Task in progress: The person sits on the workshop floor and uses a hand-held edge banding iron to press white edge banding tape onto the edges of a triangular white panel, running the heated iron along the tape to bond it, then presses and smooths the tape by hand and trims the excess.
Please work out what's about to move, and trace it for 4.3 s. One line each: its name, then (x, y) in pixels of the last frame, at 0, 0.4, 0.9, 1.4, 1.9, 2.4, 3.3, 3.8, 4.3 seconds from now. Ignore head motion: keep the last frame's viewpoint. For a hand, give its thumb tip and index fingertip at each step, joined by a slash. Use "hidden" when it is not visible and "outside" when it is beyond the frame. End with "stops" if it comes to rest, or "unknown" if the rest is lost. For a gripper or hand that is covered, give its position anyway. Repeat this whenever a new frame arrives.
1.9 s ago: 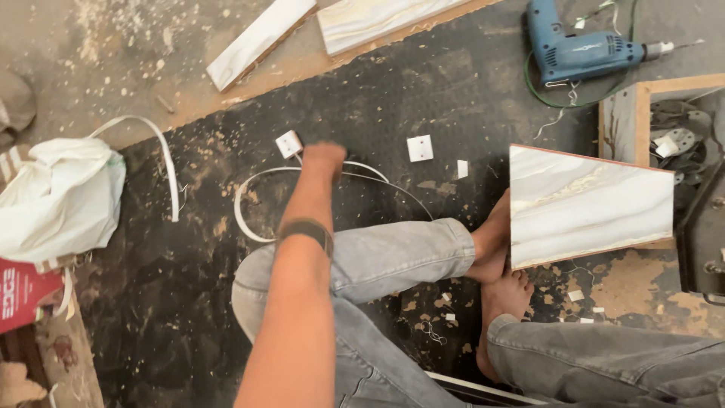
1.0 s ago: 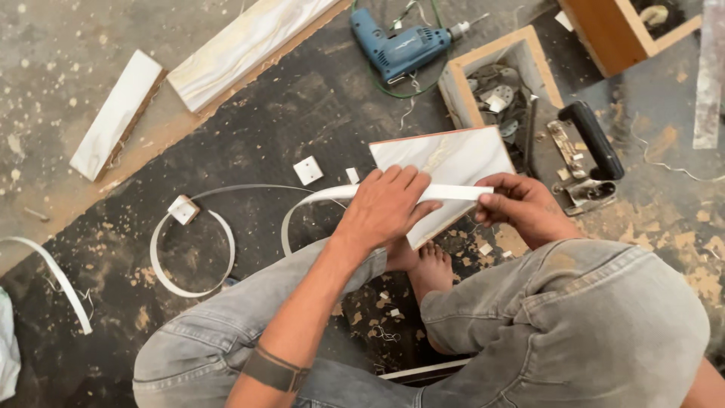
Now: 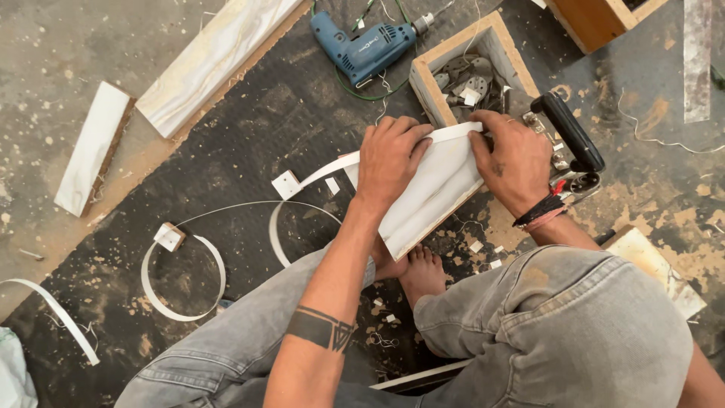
metal iron with black handle: (563, 147) (563, 147) (571, 138) (512, 133) (463, 133) (449, 138) (430, 152) (415, 154) (416, 156)
long curled white edge banding tape: (326, 170) (335, 166) (340, 161) (341, 162) (327, 169) (322, 169) (286, 195) stops
left hand: (429, 142)/(430, 129) (437, 143)/(438, 129) (454, 134)/(454, 120) (465, 133)/(463, 120) (415, 146)/(415, 131) (397, 147)/(402, 133) (367, 144)/(367, 134) stops
right hand: (472, 134)/(474, 117) (574, 125)/(585, 107) (618, 80)/(597, 107) (538, 68)/(546, 91) (477, 73)/(493, 86) (450, 93)/(464, 92) (434, 135)/(450, 114) (421, 136)/(440, 115) (414, 139)/(432, 119)

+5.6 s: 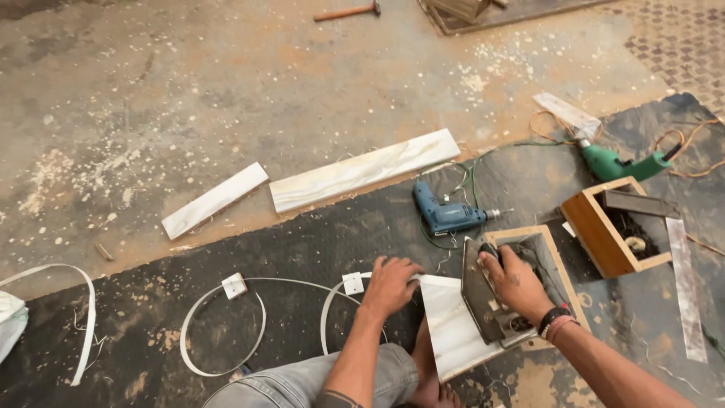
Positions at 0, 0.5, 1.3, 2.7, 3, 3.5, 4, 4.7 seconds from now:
metal iron with black handle: (489, 295) (470, 291) (455, 290) (442, 290) (438, 289) stops
long curled white edge banding tape: (333, 292) (333, 292) (332, 296) (321, 286) (314, 287) (310, 282) (313, 281) (320, 285)
left hand: (417, 284)/(421, 273) (417, 283)/(419, 268) (418, 280)/(415, 275) (402, 277)/(402, 267) (386, 273)/(390, 265) (381, 279)/(384, 274) (385, 283)/(390, 279) (411, 321)/(413, 313)
right hand: (484, 255)/(497, 263) (464, 259)/(471, 255) (448, 252)/(463, 256) (431, 255)/(443, 251) (427, 253)/(439, 251) (423, 253)/(438, 258) stops

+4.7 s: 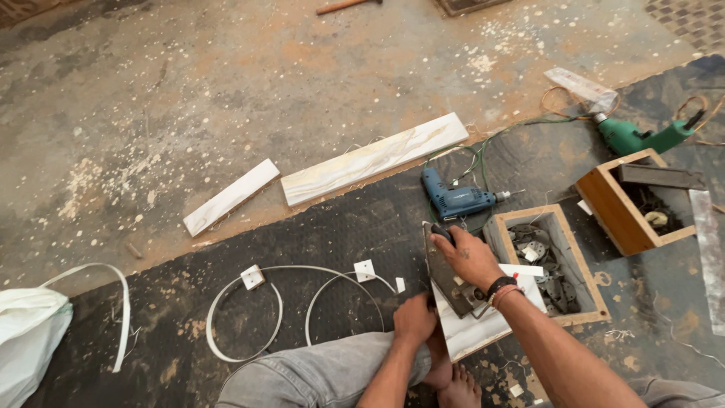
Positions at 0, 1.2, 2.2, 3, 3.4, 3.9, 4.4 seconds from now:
metal iron with black handle: (450, 272) (454, 269) (531, 286) (477, 280) (569, 301) (609, 329) (626, 348)
left hand: (429, 305)/(431, 298) (434, 305)/(433, 299) (454, 312)/(451, 298) (444, 311)/(445, 303) (443, 310)/(443, 306) (443, 280)/(447, 264) (436, 278)/(440, 268)
right hand: (435, 238)/(450, 243) (440, 235)/(453, 241) (520, 274)/(538, 264) (457, 271)/(470, 259) (561, 288)/(564, 280) (619, 297)/(636, 299) (518, 286)/(515, 272)

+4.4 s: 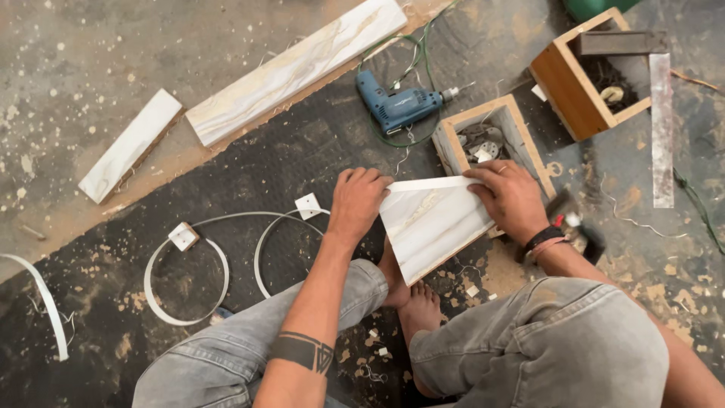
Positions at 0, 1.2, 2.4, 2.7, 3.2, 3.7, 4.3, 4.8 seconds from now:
metal iron with black handle: (572, 229) (575, 252) (557, 189) stops
left hand: (387, 193)/(389, 182) (383, 194)/(387, 182) (386, 208)/(386, 193) (390, 210)/(392, 196) (385, 210)/(382, 193) (413, 164)/(406, 157) (384, 169)/(376, 181) (388, 170)/(380, 184)
right hand: (469, 187)/(466, 172) (591, 223)/(592, 227) (382, 177)/(399, 171) (435, 169)/(448, 172) (374, 183)/(392, 177) (422, 157)/(428, 162) (426, 160)/(436, 163) (420, 169)/(429, 166)

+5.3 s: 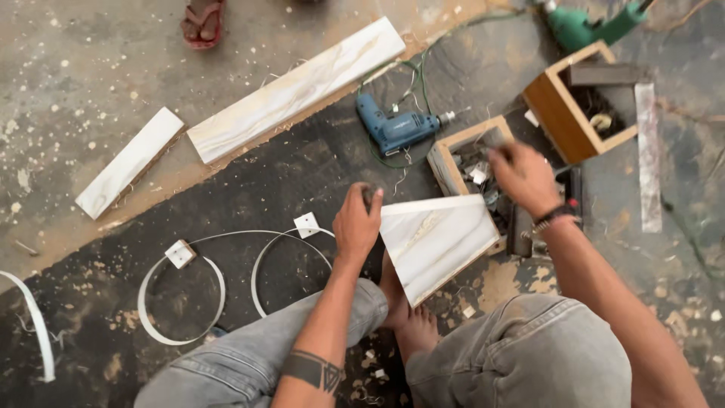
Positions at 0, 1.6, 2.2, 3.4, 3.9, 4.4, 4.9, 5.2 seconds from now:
long curled white edge banding tape: (280, 233) (280, 233) (280, 233) (282, 248) (333, 283) stops
left hand: (379, 192)/(367, 190) (374, 220)/(377, 205) (365, 213)/(373, 211) (355, 199)/(356, 192) (449, 289)/(449, 257) (456, 270)/(450, 263) (461, 271)/(457, 250) (470, 258)/(467, 247)
right hand: (488, 156)/(490, 158) (449, 187)/(447, 172) (395, 197)/(398, 192) (496, 249)/(480, 244) (481, 259)/(484, 249) (485, 232)/(491, 214) stops

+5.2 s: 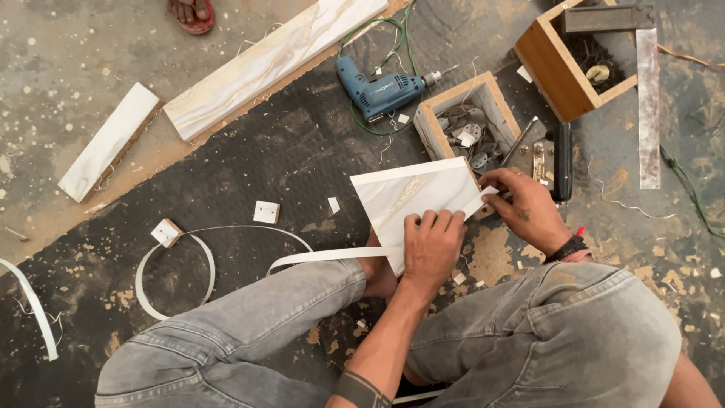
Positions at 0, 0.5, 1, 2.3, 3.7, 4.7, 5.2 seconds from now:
metal iron with black handle: (542, 161) (542, 161) (539, 172) (450, 229) (387, 279) (372, 292) (367, 296)
long curled white edge banding tape: (319, 255) (323, 255) (314, 252) (318, 254) (304, 256) (318, 233) (318, 229)
left hand: (463, 227)/(460, 216) (462, 226)/(457, 221) (467, 216)/(461, 213) (444, 247)/(440, 248) (422, 270)/(419, 261) (422, 262)/(421, 262) (419, 261)/(421, 261)
right hand: (483, 198)/(483, 181) (506, 184)/(512, 167) (563, 134)/(557, 144) (471, 212)/(489, 200) (424, 226)/(448, 231) (421, 227)/(442, 236) (416, 226)/(437, 235)

